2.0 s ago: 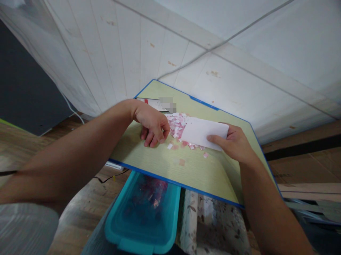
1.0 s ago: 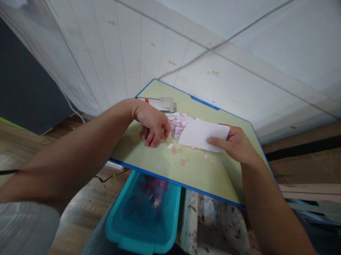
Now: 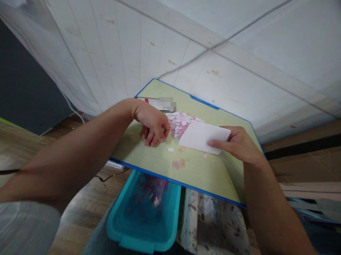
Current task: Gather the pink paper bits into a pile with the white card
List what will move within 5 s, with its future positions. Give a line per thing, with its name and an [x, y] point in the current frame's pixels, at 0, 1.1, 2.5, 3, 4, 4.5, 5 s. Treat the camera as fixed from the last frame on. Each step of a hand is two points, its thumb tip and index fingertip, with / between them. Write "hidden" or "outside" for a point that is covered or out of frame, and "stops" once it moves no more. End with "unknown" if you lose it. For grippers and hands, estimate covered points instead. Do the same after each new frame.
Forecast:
white card: [204, 138] [206, 165] [193, 175] [199, 161] [262, 203] [231, 161] [232, 161]
pink and white paper bits: [180, 125] [188, 130] [188, 130] [187, 128] [189, 131] stops
left hand: [164, 145]/[161, 145] [165, 142]/[161, 140] [159, 137]/[155, 137] stops
right hand: [207, 145]/[207, 141] [214, 173]/[213, 169] [198, 186]/[196, 173] [203, 169]/[202, 160] [271, 207]/[267, 200] [238, 169]/[236, 163] [239, 168]/[237, 162]

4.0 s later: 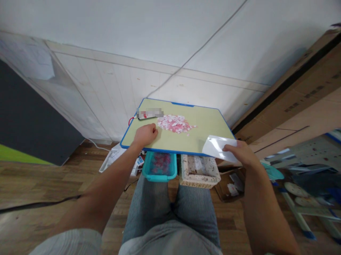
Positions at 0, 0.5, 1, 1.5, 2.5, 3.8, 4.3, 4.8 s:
white card: [220, 149] [202, 133] [203, 134] [207, 136] [194, 141] [205, 129] [205, 129] [209, 135]
right hand: [223, 148]/[223, 147] [206, 136]/[206, 134] [207, 136]/[207, 134] [210, 135]/[210, 135] [198, 145]/[198, 144] [208, 131]/[208, 130] [208, 130]/[209, 130] [212, 135]/[213, 134]

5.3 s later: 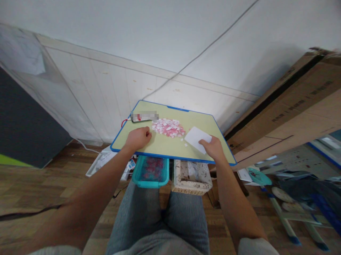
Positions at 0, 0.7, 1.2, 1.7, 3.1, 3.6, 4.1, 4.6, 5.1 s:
white card: [198, 140] [205, 145] [209, 150] [203, 133] [202, 136] [200, 137] [202, 141] [204, 145] [182, 150]
right hand: [201, 141]/[201, 140] [208, 146]/[209, 145] [213, 151]/[211, 147] [205, 135]/[206, 133] [205, 139]/[205, 137] [204, 140]/[204, 138] unknown

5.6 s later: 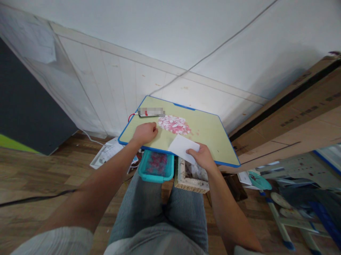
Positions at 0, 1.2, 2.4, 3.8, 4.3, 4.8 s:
white card: [184, 149] [200, 150] [215, 155] [201, 137] [202, 138] [196, 139]
right hand: [188, 150]/[187, 148] [206, 153]/[205, 153] [219, 155]/[218, 153] [204, 141]/[205, 141] [205, 142]/[205, 142] [201, 143]/[201, 144]

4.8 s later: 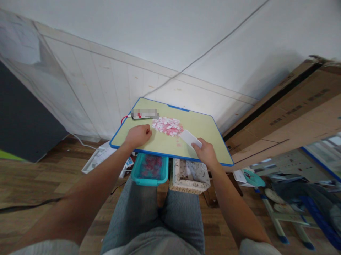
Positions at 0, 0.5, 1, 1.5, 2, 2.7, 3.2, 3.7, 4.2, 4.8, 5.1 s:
white card: [190, 140] [184, 142] [187, 145] [174, 142] [170, 144] [169, 150] [181, 148] [182, 148] [192, 119] stops
left hand: [151, 131]/[148, 133] [151, 131]/[148, 133] [151, 132]/[148, 133] [151, 131]/[148, 133] [152, 131]/[148, 133] [151, 131]/[148, 133] [150, 133]/[148, 133] [146, 119]/[144, 122] [154, 102]/[152, 106] [158, 131]/[152, 134] [156, 131]/[153, 134]
right hand: [195, 144]/[195, 144] [189, 145]/[188, 146] [190, 151]/[191, 153] [177, 147]/[178, 149] [174, 149]/[175, 150] [174, 154]/[177, 156] [183, 153]/[183, 148] [185, 151]/[183, 146] [192, 123]/[192, 120] [193, 118]/[193, 118] [192, 120]/[193, 120]

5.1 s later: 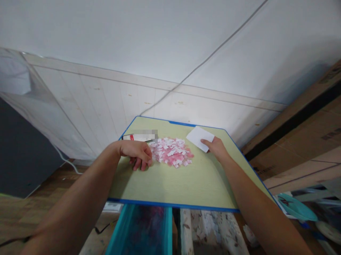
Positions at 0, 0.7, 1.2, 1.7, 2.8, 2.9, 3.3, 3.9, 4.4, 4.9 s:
white card: [200, 138] [188, 142] [190, 140] [179, 148] [194, 157] [197, 155] [213, 190] [181, 192] [197, 199] [189, 205]
pink and white paper bits: [172, 152] [172, 152] [171, 152] [165, 156] stops
left hand: [151, 165]/[149, 167] [152, 163]/[150, 164] [151, 163]/[150, 163] [149, 160]/[148, 161] [150, 160]/[146, 162] [150, 160]/[146, 162] [152, 160]/[148, 161] [150, 160]/[149, 161] [136, 160]/[136, 158] [131, 170]/[135, 164]
right hand: [201, 140]/[203, 139] [192, 143]/[193, 140] [198, 140]/[195, 138] [187, 146]/[185, 140] [195, 157]/[193, 152] [198, 158]/[198, 153] [216, 198]/[217, 190] [187, 198]/[188, 192] [199, 207]/[200, 197] [193, 211]/[193, 197]

